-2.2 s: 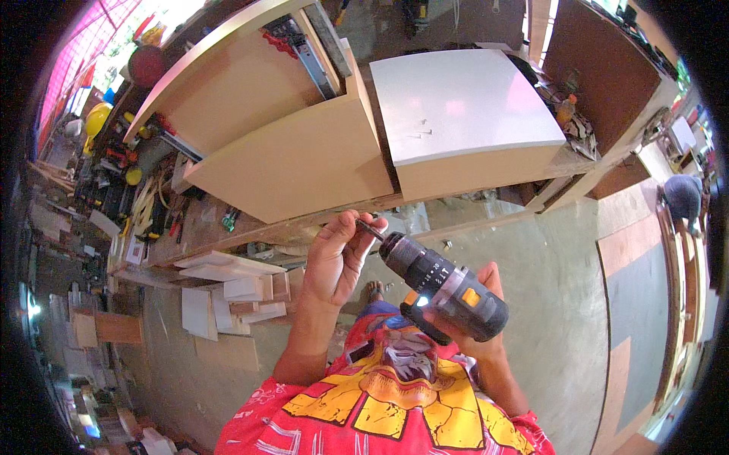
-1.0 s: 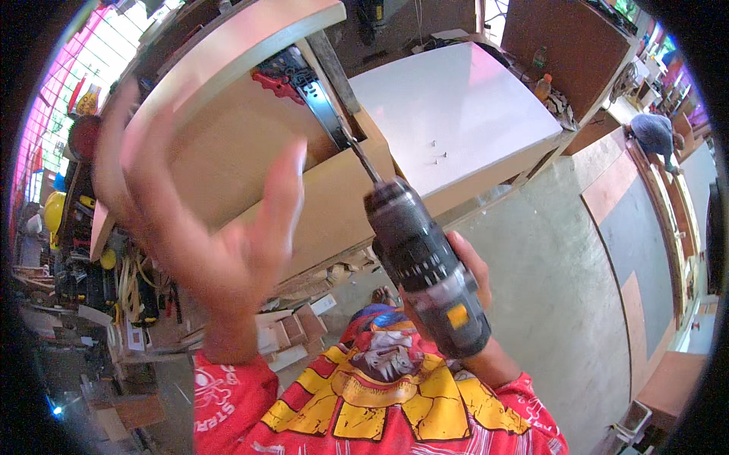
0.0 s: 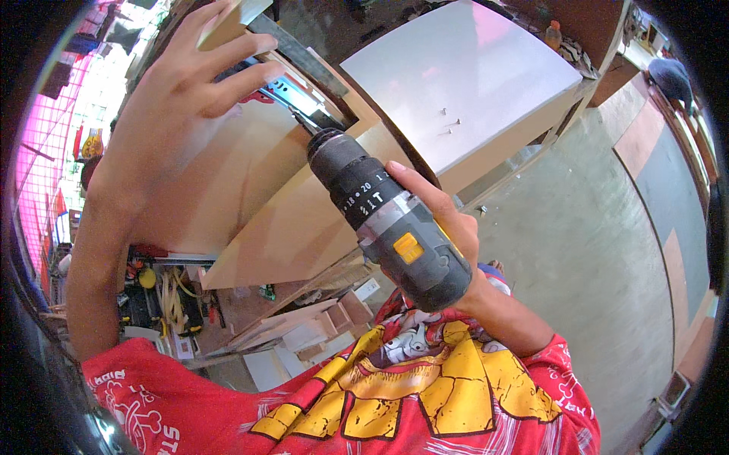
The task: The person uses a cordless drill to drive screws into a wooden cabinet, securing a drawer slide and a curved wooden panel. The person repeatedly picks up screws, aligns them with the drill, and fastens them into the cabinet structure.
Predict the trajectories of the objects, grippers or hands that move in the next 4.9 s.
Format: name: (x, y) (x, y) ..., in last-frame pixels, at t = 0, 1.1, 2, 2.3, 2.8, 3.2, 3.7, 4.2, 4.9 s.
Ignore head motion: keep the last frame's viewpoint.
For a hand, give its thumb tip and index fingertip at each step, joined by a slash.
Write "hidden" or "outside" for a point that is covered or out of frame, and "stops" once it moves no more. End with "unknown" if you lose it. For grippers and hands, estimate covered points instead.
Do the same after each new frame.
grey and yellow cordless drill: (390, 223) (393, 207) (385, 215) (365, 216) (349, 221) (356, 218) (365, 213) (365, 215) (369, 211)
small metal screw: (293, 111) (296, 87) (294, 90) (281, 86) (277, 80) (281, 79) (289, 77) stops
left hand: (226, 89)/(272, 62) (237, 77)/(277, 54) (233, 89)/(277, 59) (236, 88)/(270, 58) (230, 97)/(261, 64) stops
right hand: (372, 248)/(396, 165) (379, 230)/(400, 135) (371, 241)/(389, 149) (354, 253)/(365, 127) (353, 268)/(349, 133) (357, 257)/(354, 131) (365, 258)/(361, 135) (368, 259)/(361, 139) (368, 252)/(361, 134)

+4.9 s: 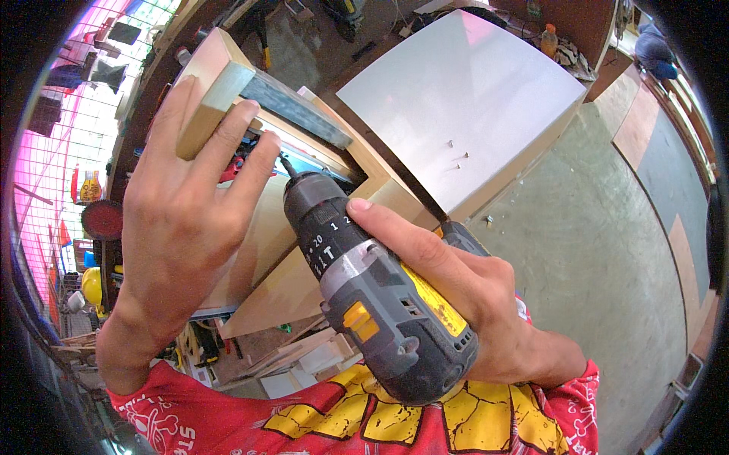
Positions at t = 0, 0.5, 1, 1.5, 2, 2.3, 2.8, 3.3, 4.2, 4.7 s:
grey and yellow cordless drill: (378, 289) (380, 287) (379, 284) (372, 281) (367, 281) (366, 288) (372, 279) stops
right hand: (380, 322)/(363, 214) (383, 321)/(366, 213) (384, 324)/(367, 212) (385, 314)/(358, 214) (384, 304)/(356, 212) (390, 302)/(355, 225) (386, 303)/(360, 208) (393, 302)/(363, 197) (388, 306)/(361, 204) (383, 306)/(400, 209)

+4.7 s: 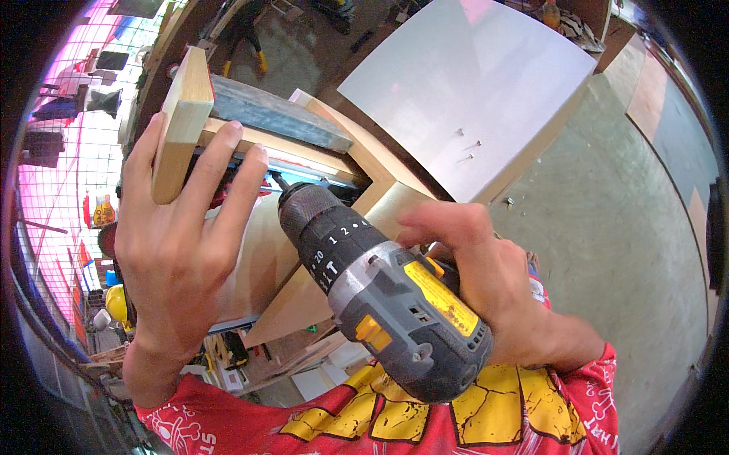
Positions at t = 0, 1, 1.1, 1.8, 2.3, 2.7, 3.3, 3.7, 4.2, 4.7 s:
grey and yellow cordless drill: (382, 291) (367, 305) (367, 306) (372, 300) (372, 301) (371, 304) (372, 299) (372, 299) (370, 300) (367, 296)
left hand: (221, 198)/(241, 150) (232, 176)/(236, 155) (232, 175)/(235, 156) (235, 175)/(234, 155) (235, 173)/(237, 153) (235, 178)/(238, 153) (234, 175)/(238, 152) (235, 177)/(238, 156) (236, 176)/(239, 152) (238, 184)/(240, 159)
right hand: (393, 319)/(401, 224) (392, 329)/(415, 265) (393, 328)/(416, 265) (386, 322)/(442, 266) (400, 321)/(408, 258) (406, 306)/(407, 272) (405, 307)/(404, 268) (405, 301)/(403, 264) (402, 301)/(399, 266) (400, 296)/(393, 269)

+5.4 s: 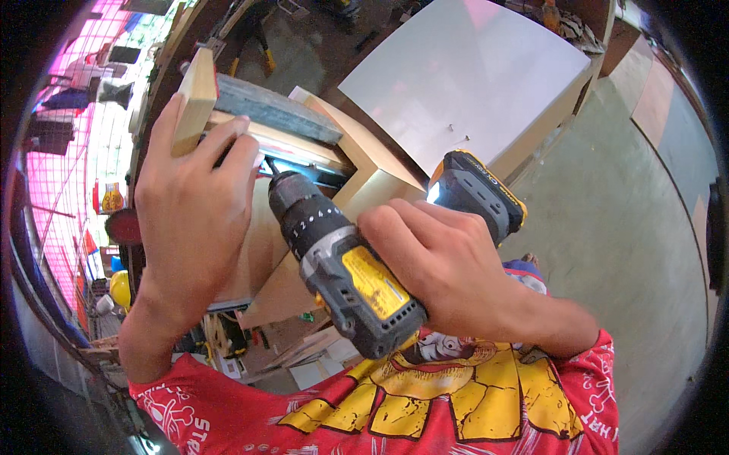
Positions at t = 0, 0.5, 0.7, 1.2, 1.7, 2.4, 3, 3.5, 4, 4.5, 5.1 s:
grey and yellow cordless drill: (346, 264) (471, 251) (525, 259) (578, 244) (559, 222) (480, 252) (453, 300) (441, 322) (441, 316) (400, 308) (386, 288)
small metal screw: (457, 147) (457, 147) (457, 147) (432, 150) (430, 202) (334, 222) (317, 240) (293, 245) (267, 195) (252, 213) (247, 196)
left hand: (238, 162)/(243, 137) (260, 162)/(262, 114) (253, 159)/(242, 121) (441, 158)/(429, 143) (427, 195)/(431, 194) (315, 232)/(330, 221) (297, 248)/(313, 236) (277, 257)/(303, 240) (221, 266)/(169, 230) (173, 163)/(212, 76) (181, 146)/(208, 76)
right hand: (380, 263)/(361, 221) (466, 278)/(481, 219) (512, 283)/(539, 230) (557, 261)/(589, 228) (533, 269)/(561, 207) (459, 308)/(465, 269) (424, 337)/(455, 265) (422, 337)/(430, 281) (416, 345)/(438, 285) (380, 338)/(395, 273) (362, 312)/(377, 237)

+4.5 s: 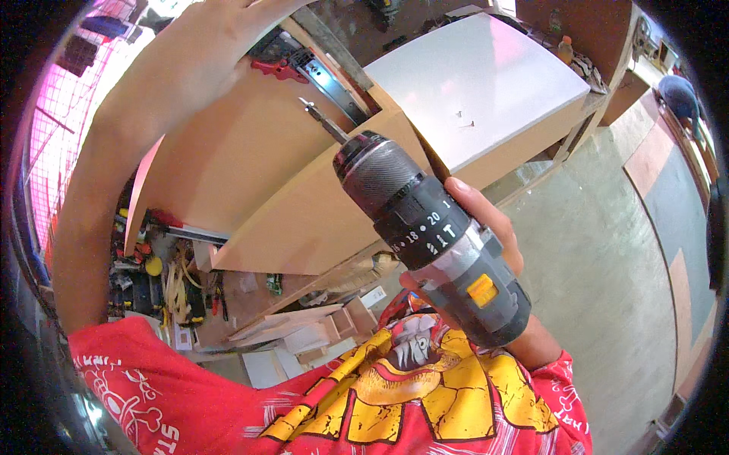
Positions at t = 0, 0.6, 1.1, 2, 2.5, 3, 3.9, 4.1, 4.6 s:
grey and yellow cordless drill: (435, 239) (424, 213) (417, 193) (389, 145) (397, 132) (372, 117) (370, 134) (366, 132) (362, 137)
small metal screw: (305, 102) (306, 86) (310, 78) hidden hidden hidden hidden hidden hidden
left hand: (234, 45)/outside (259, 26)/outside (273, 24)/(296, 1) (271, 17)/outside (280, 25)/outside (285, 31)/outside (276, 32)/outside (276, 34)/outside (278, 31)/outside
right hand: (397, 286)/(444, 187) (384, 249)/(430, 149) (379, 228)/(418, 128) (356, 180)/(383, 72) (359, 170)/(384, 61) (338, 179)/(349, 61) (341, 175)/(345, 62) (339, 177)/(343, 60) (322, 186)/(345, 53)

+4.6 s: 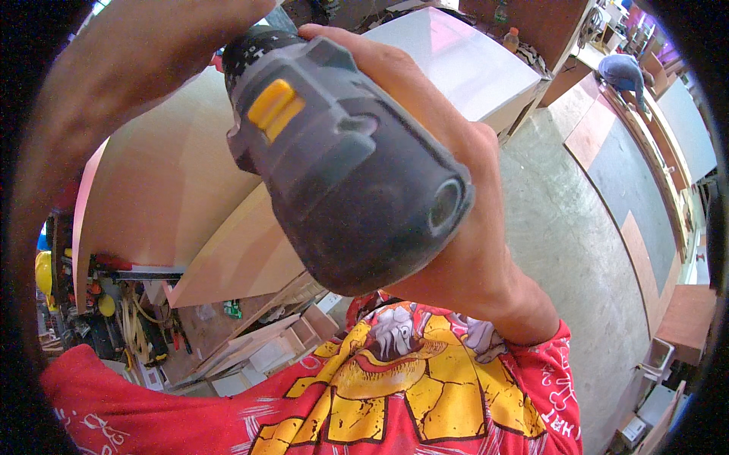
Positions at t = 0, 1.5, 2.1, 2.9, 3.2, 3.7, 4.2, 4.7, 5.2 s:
grey and yellow cordless drill: (342, 154) (172, 191) (203, 113) (268, 157) (493, 202) (567, 144) (477, 27) (456, 25) (461, 18)
left hand: (221, 20)/outside (139, 16)/outside unknown
right hand: (289, 218)/(321, 40) (243, 234)/(169, 53) (296, 160)/(290, 18) (327, 187)/(311, 54) (469, 223)/(496, 129) (535, 177)/(553, 130) (458, 42)/(461, 21) (440, 30)/(441, 20) (438, 98)/(451, 73)

